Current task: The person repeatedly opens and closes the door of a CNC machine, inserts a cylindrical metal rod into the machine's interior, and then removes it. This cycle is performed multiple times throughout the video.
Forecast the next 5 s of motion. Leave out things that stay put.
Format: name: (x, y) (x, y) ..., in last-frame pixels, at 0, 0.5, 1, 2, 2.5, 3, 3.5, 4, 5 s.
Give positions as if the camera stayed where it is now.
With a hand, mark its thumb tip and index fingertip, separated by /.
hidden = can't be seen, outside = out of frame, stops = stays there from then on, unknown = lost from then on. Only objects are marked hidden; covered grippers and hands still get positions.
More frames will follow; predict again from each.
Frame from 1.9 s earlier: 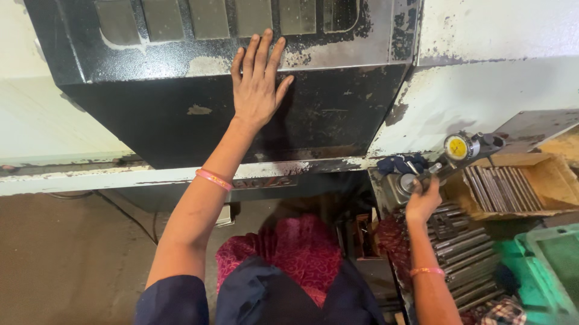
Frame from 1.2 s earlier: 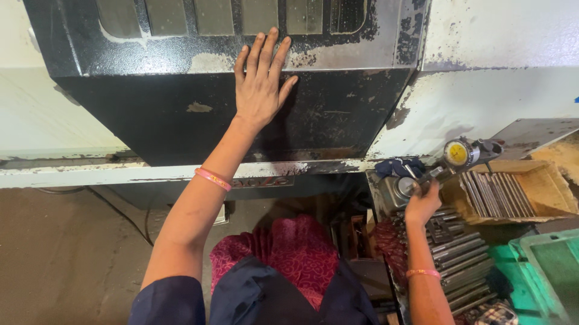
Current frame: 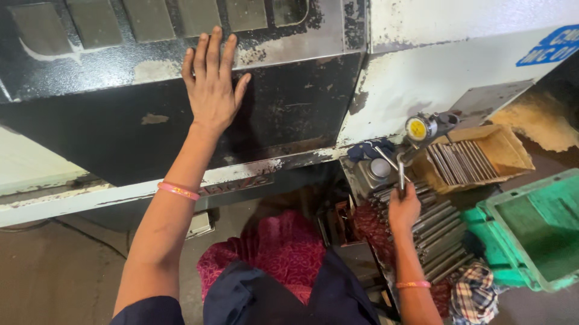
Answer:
machined steel rod: (402, 179) (401, 195) (374, 170) (338, 185) (384, 203) (470, 164) (459, 157) (454, 158) hidden
small dark metal gauge: (404, 204) (386, 194) (365, 183) (317, 188) (309, 185) (296, 192) (278, 199) (293, 202) (413, 210)
left hand: (249, 76)/(230, 40) (250, 79)/(231, 38) (319, 160)/(325, 158) (325, 160)/(333, 172) (309, 171)/(314, 177) (293, 182)/(300, 184) (271, 192)/(281, 193) (284, 193)/(293, 195) (294, 134)/(299, 130)
right hand: (393, 190)/(400, 183) (399, 206)/(410, 205) (361, 185)/(362, 179) (339, 191)/(333, 189) (388, 209)/(387, 204) (473, 170)/(477, 166) (460, 159)/(461, 155) (457, 155)/(459, 151) (409, 208)/(413, 208)

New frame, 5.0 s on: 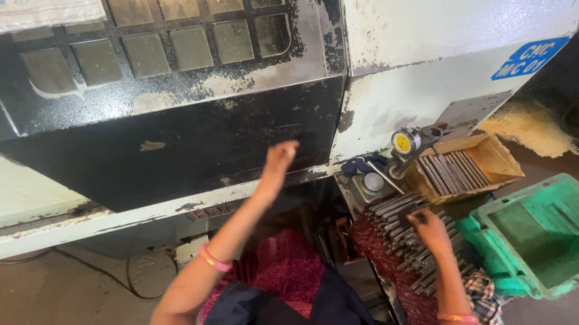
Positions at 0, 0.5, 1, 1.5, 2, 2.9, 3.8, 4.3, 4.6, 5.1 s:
cylindrical steel rod blank: hidden hidden hidden hidden hidden (454, 271) (456, 273) (373, 132) outside outside
left hand: (290, 150)/(295, 146) (209, 52)/(192, 34) (205, 63)/(186, 40) (208, 64)/(188, 41) (205, 64)/(187, 41) (207, 67)/(187, 41) (201, 66)/(184, 43) (198, 52)/(172, 19) (196, 49)/(167, 17) (192, 45)/(163, 14)
right hand: (408, 217)/(412, 217) (430, 222)/(439, 217) (426, 251)/(414, 223) (419, 243)/(414, 223) (435, 235)/(466, 222) (444, 267)/(468, 261) (449, 262)/(459, 254) (370, 139)/(367, 130) outside outside

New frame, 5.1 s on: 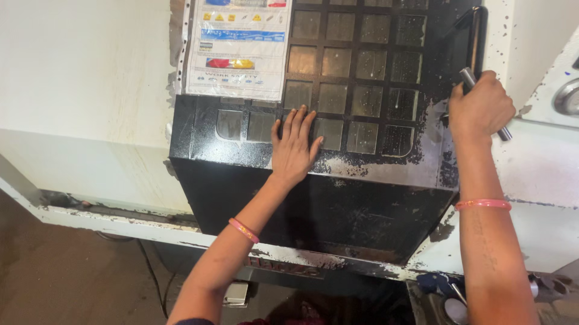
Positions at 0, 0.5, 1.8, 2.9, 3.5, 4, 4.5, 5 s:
left hand: (321, 138)/(310, 113) (345, 106)/(336, 79) (334, 103)/(335, 81) stops

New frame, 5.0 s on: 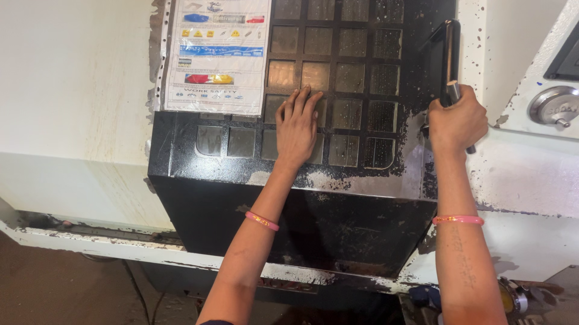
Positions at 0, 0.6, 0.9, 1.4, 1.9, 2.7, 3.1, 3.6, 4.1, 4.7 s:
black sliding machine door with grid window: (294, 146) (294, 146) (294, 146) (294, 146) (294, 146) (294, 146) (294, 146) (298, 147) (291, 143) (247, 140)
cylindrical steel rod blank: (462, 117) (462, 117) (463, 117) (462, 117) (464, 118) (464, 123) (461, 127) (437, 169) (421, 253) (431, 287)
left hand: (314, 113)/(317, 92) (313, 114)/(316, 92) (313, 115)/(316, 92) (313, 113)/(316, 91) (314, 113)/(318, 92) (444, 82)/(447, 78) (457, 92)/(463, 100) (458, 113)/(449, 104) (447, 113)/(429, 97) (377, 102)/(378, 110)
right hand: (437, 104)/(453, 92) (439, 104)/(453, 93) (439, 104)/(454, 92) (438, 106)/(456, 91) (440, 107)/(455, 97) (439, 105)/(457, 105) (448, 123)/(464, 115) (431, 162)/(442, 155) (409, 250)/(414, 247) (451, 278)/(437, 278)

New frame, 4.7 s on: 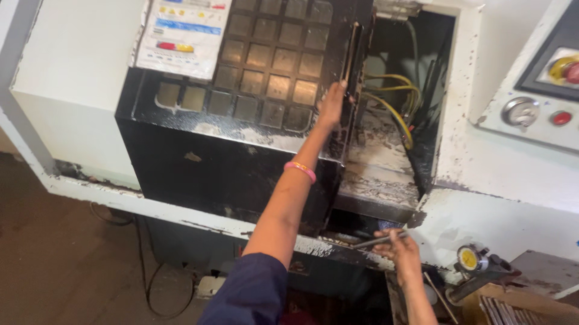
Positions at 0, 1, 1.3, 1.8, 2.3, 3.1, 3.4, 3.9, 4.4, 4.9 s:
black sliding machine door with grid window: (234, 106) (193, 109) (195, 107) (204, 93) (218, 90) stops
cylindrical steel rod blank: (380, 240) (398, 226) (396, 190) (352, 140) (341, 107) (348, 93) (339, 93) stops
machined steel rod: hidden (329, 96) (329, 96) (329, 96) (329, 96) (357, 96) (346, 96) (341, 113) (344, 101) (343, 104)
left hand: (342, 84)/(346, 93) (309, 90)/(297, 88) (307, 87)/(298, 82) (310, 83)/(302, 83) (308, 96)/(299, 96) (310, 105)/(301, 102) (302, 104)/(296, 103) (292, 103)/(288, 102) stops
right hand: (396, 232)/(386, 234) (419, 217)/(406, 221) (413, 177)/(402, 184) (359, 126)/(351, 133) (344, 95)/(339, 101) (370, 91)/(356, 94) (357, 88)/(346, 90) (333, 105)/(352, 102) (325, 107)/(348, 97) (322, 110)/(348, 100)

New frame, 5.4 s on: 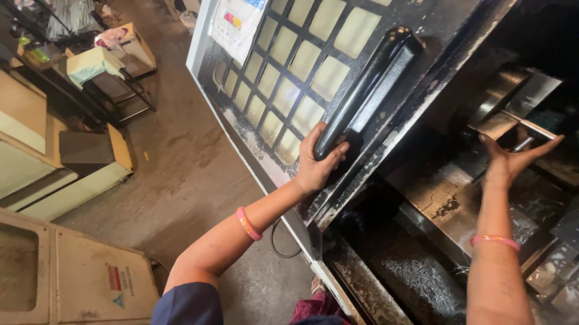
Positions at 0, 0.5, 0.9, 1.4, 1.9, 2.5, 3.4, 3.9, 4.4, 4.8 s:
black sliding machine door with grid window: (249, 104) (249, 104) (249, 104) (249, 104) (249, 104) (249, 104) (249, 104) (253, 97) (260, 117) (269, 134)
cylindrical steel rod blank: (534, 127) (544, 122) (549, 122) (537, 115) (550, 114) (524, 112) (560, 127) (560, 127) hidden hidden
machined steel rod: (520, 147) (529, 143) (534, 145) (520, 138) (520, 153) (545, 134) (541, 213) outside hidden hidden
left hand: (347, 146)/(339, 138) (346, 148)/(340, 140) (348, 150)/(341, 143) (345, 145)/(337, 139) (357, 151)/(347, 143) (340, 178)/(328, 170) (377, 157)/(364, 155) (391, 129)/(380, 122) (448, 170)/(441, 141) (488, 252)/(488, 170)
right hand: (483, 143)/(563, 134) (489, 138)/(573, 129) (490, 135)/outside (479, 130)/(561, 124) (501, 135)/(577, 123) (531, 119)/(541, 122) (555, 171)/(556, 178) outside unknown

